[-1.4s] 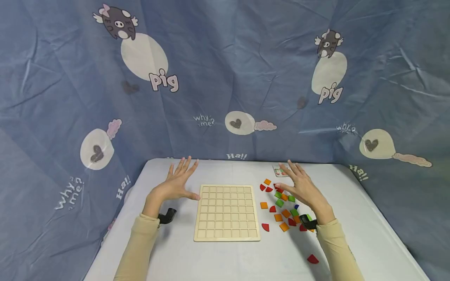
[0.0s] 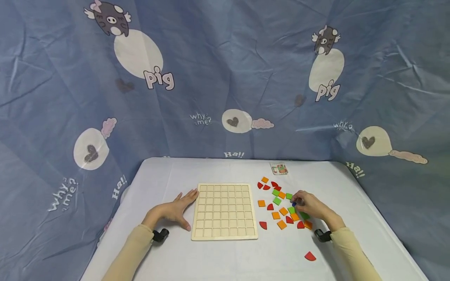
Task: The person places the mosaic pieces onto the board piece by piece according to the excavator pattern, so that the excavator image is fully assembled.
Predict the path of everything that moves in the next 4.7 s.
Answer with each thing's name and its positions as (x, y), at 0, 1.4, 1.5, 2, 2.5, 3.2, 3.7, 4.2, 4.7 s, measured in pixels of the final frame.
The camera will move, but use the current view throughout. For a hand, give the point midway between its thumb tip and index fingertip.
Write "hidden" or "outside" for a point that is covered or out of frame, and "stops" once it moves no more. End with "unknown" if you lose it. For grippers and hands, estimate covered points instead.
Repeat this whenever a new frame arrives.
small dark blue mosaic piece: (294, 204) (297, 203) (297, 203) (296, 202) (295, 201) (250, 197) stops
right hand: (289, 205) (292, 200) (292, 200) (290, 205) (287, 202) (243, 200) stops

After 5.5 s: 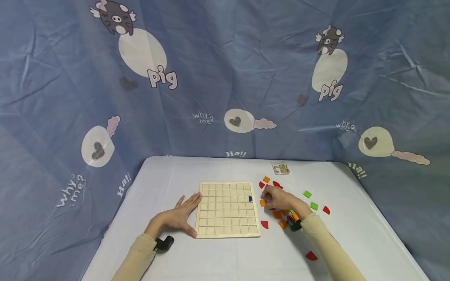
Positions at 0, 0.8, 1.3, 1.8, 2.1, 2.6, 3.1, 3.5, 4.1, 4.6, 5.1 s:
orange square tile: (263, 203) (262, 201) (252, 201) (250, 204) stops
right hand: (259, 202) (258, 203) (248, 203) (245, 205) (246, 206) (245, 207) (252, 200) (285, 188) (304, 194) (303, 195) (300, 194)

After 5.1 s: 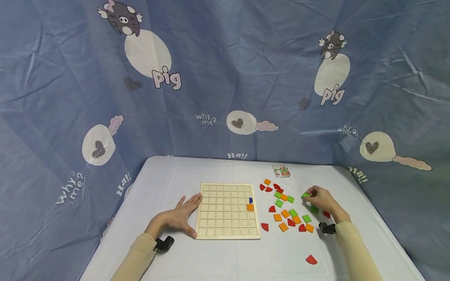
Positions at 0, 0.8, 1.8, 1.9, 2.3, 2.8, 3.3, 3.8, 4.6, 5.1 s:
green square tile: (306, 195) (249, 196) (242, 201) stops
green square tile: (290, 199) (290, 199) (290, 199) (290, 199) (290, 199) (290, 199) (290, 198) (291, 199) (268, 197) (244, 205)
right hand: (300, 196) (245, 197) (237, 201) (237, 201) (237, 200) (261, 193) (285, 198) (286, 200) (264, 199) (240, 206)

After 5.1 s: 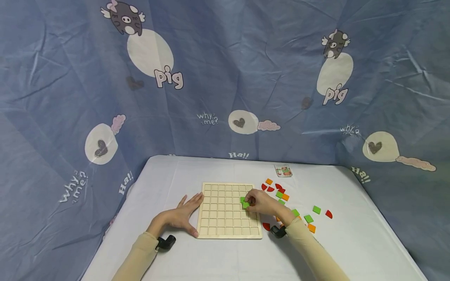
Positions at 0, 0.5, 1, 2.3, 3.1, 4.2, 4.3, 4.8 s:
green square tile: (316, 210) (316, 210) (316, 210) (317, 208) (266, 200) (236, 207) stops
right hand: (242, 206) (239, 208) (253, 203) (311, 211) (262, 202) (231, 207) stops

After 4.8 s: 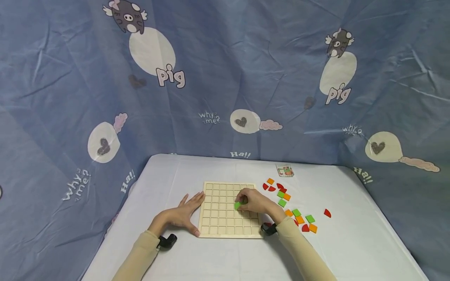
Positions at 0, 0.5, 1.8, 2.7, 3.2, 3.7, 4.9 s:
green square tile: (282, 202) hidden (256, 199) (230, 206) stops
right hand: (234, 205) (268, 199) (251, 201) (225, 207) stops

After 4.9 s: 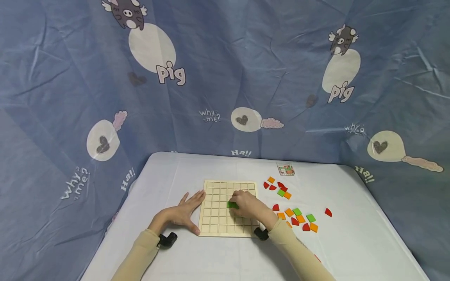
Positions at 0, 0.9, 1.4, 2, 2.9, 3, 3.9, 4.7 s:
green square tile: (281, 193) (281, 193) (281, 193) (281, 193) (281, 192) (280, 192) (279, 192) (261, 191)
right hand: (225, 207) (228, 203) (228, 204) (228, 203) (276, 193) (276, 193) (275, 193) (255, 193)

